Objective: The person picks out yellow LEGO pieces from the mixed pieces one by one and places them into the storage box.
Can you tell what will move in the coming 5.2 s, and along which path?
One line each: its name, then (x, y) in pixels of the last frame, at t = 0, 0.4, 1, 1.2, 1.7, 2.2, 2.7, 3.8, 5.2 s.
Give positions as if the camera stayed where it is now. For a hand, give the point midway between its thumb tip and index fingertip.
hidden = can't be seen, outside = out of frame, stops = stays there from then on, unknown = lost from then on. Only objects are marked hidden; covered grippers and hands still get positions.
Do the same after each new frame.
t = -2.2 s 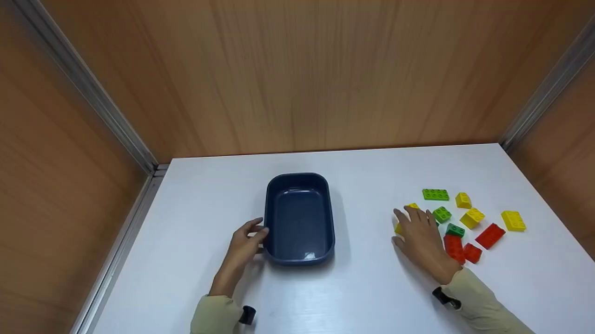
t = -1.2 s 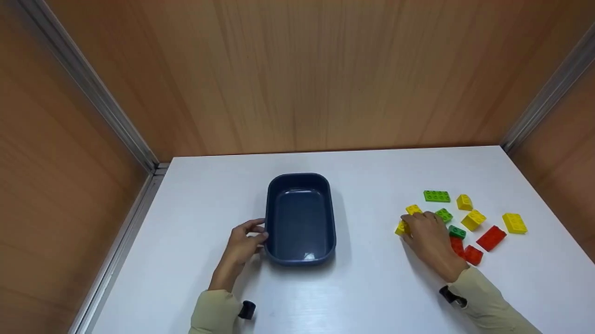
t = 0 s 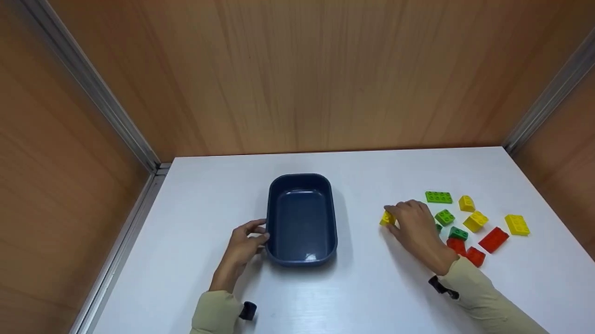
yellow LEGO brick: (387, 219) (380, 216) (368, 214) (365, 213) (354, 212) (340, 212) (326, 214) (306, 217) (291, 233)
right hand: (382, 218) (374, 216) (362, 212) (359, 212) (346, 211) (333, 210) (318, 214) (301, 216) (286, 227)

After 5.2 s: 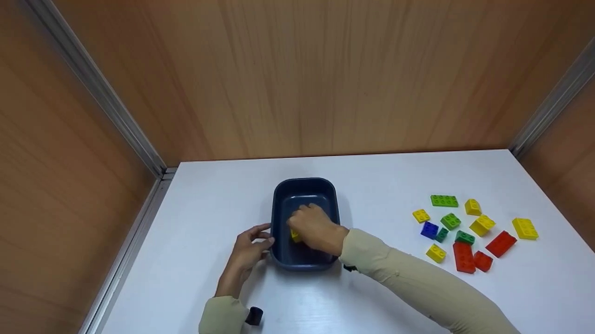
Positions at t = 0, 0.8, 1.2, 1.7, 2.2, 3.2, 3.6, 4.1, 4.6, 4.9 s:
right hand: (290, 231) (287, 233) (286, 236) (286, 240) (288, 240) (314, 227) (329, 222) (355, 219) (380, 222) (392, 219)

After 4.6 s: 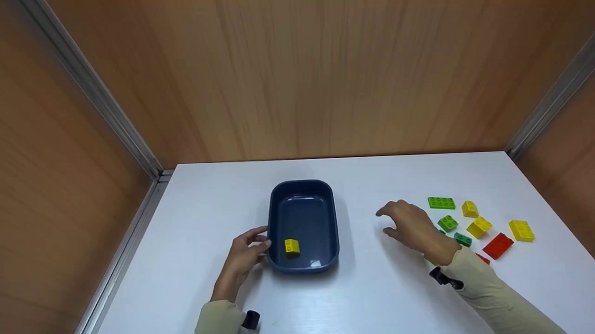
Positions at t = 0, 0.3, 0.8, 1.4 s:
right hand: (377, 224) (390, 222) (400, 222) (410, 219)

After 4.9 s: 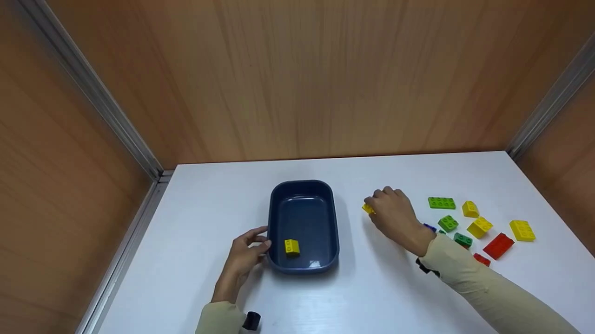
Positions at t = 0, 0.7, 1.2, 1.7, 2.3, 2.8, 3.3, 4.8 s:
flat square yellow LEGO piece: (368, 209) (356, 208) (346, 206) (330, 208) (316, 212) (309, 213) (301, 215) (287, 218)
right hand: (365, 209) (352, 208) (342, 207) (327, 208) (313, 212) (306, 211) (298, 214) (284, 217)

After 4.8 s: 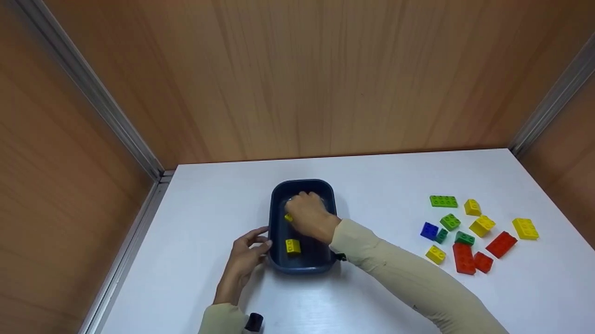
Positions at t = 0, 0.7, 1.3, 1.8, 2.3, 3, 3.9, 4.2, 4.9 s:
right hand: (285, 216) (283, 219) (282, 219) (278, 219) (280, 221) (282, 222) (293, 217) (302, 213) (321, 209)

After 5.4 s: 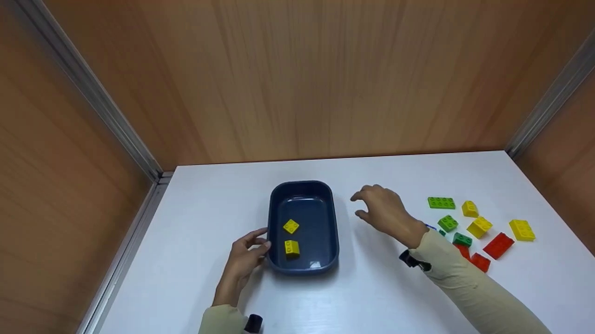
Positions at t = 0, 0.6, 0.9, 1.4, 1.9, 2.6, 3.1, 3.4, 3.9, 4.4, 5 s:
right hand: (350, 208) (378, 216) (392, 223) (409, 237) (421, 252) (427, 259) (428, 259) (427, 258) (428, 258) (428, 260) (421, 250)

